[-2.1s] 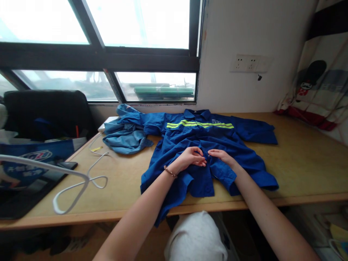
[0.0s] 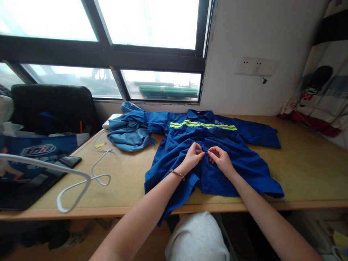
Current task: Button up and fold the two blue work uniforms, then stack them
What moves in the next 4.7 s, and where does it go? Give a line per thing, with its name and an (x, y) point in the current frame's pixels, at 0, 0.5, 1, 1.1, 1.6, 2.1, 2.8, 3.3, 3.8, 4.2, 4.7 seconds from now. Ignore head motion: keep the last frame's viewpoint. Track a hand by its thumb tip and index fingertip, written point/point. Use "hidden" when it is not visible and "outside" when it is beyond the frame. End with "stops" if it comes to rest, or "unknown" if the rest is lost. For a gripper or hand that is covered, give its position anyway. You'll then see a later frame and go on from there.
left hand: (206, 153)/(201, 149) (204, 150)/(200, 147) (200, 148)/(197, 146) (201, 149)/(197, 146) (204, 147)/(202, 147) (221, 174)/(219, 169) (220, 175)/(220, 170) (221, 166)/(216, 166) (213, 155)/(211, 156) stops
right hand: (208, 153)/(208, 152) (212, 153)/(212, 153) (200, 182)/(204, 177) (201, 182)/(206, 177) (223, 145)/(220, 147) (222, 146)/(220, 146) (222, 145)/(219, 146) (218, 147)/(220, 152) (217, 148)/(217, 155) (218, 147)/(218, 153) (215, 152)/(215, 158)

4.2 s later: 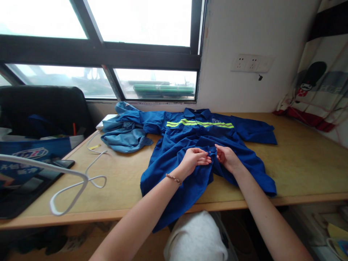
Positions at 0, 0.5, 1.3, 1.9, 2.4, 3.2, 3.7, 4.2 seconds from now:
left hand: (208, 154)/(206, 154) (208, 156)/(207, 157) (209, 154)/(205, 154) (209, 156)/(204, 156) (207, 156)/(203, 157) (206, 158)/(204, 153) (209, 158)/(208, 153) (206, 164)/(205, 154)
right hand: (215, 145)/(214, 152) (211, 151)/(212, 157) (211, 153)/(211, 156) (207, 156)/(208, 157) (204, 161)/(207, 158) (206, 153)/(211, 162) (208, 152)/(213, 160) (227, 157)/(227, 160)

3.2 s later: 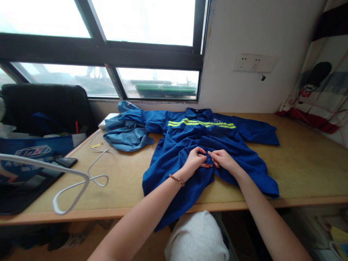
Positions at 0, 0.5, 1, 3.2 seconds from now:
dark blue work shirt with reflective stripe: (205, 145) (205, 143) (208, 148) (217, 160)
left hand: (208, 158)/(206, 153) (211, 158)/(211, 153) (208, 164)/(207, 154) (174, 225)/(179, 206)
right hand: (208, 153)/(214, 162) (210, 152)/(216, 160) (229, 157)/(229, 160) (291, 188)/(282, 179)

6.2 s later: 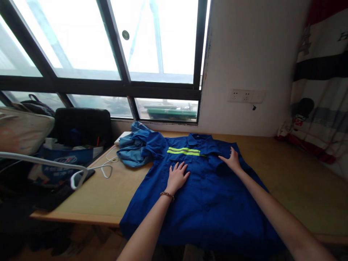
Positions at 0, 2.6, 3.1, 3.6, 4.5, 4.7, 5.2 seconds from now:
left hand: (189, 172)/(189, 165) (161, 148)/(160, 150) unknown
right hand: (220, 157)/(231, 147) (222, 191)/(218, 184) (223, 190)/(220, 184) (225, 189)/(221, 184) (246, 186)/(240, 175) (260, 191)/(257, 190) (248, 189)/(242, 179)

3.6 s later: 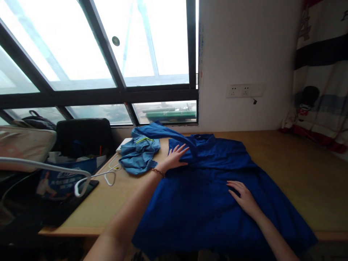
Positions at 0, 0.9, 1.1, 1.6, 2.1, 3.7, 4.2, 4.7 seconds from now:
dark blue work shirt with reflective stripe: (209, 184) (207, 185) (208, 185) (206, 185) (206, 178) (209, 189) (209, 178) (209, 167)
right hand: (231, 190)/(227, 185) (253, 187)/(245, 175) (269, 191)/(265, 189) (256, 189)/(249, 178) (250, 145)/(250, 148) (295, 250)/(292, 239) unknown

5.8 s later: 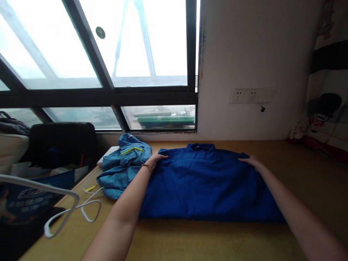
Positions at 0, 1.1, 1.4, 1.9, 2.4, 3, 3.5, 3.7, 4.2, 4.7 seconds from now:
dark blue work shirt with reflective stripe: (206, 183) (207, 203) (209, 211) (207, 211) (209, 209) (214, 212) (224, 230) (222, 235) (239, 234) (300, 224)
right hand: (240, 158)/(242, 157) (307, 243)/(292, 233) (256, 258)/(249, 231) (237, 223)/(239, 220) (234, 244)/(225, 218) (292, 254)/(285, 231) unknown

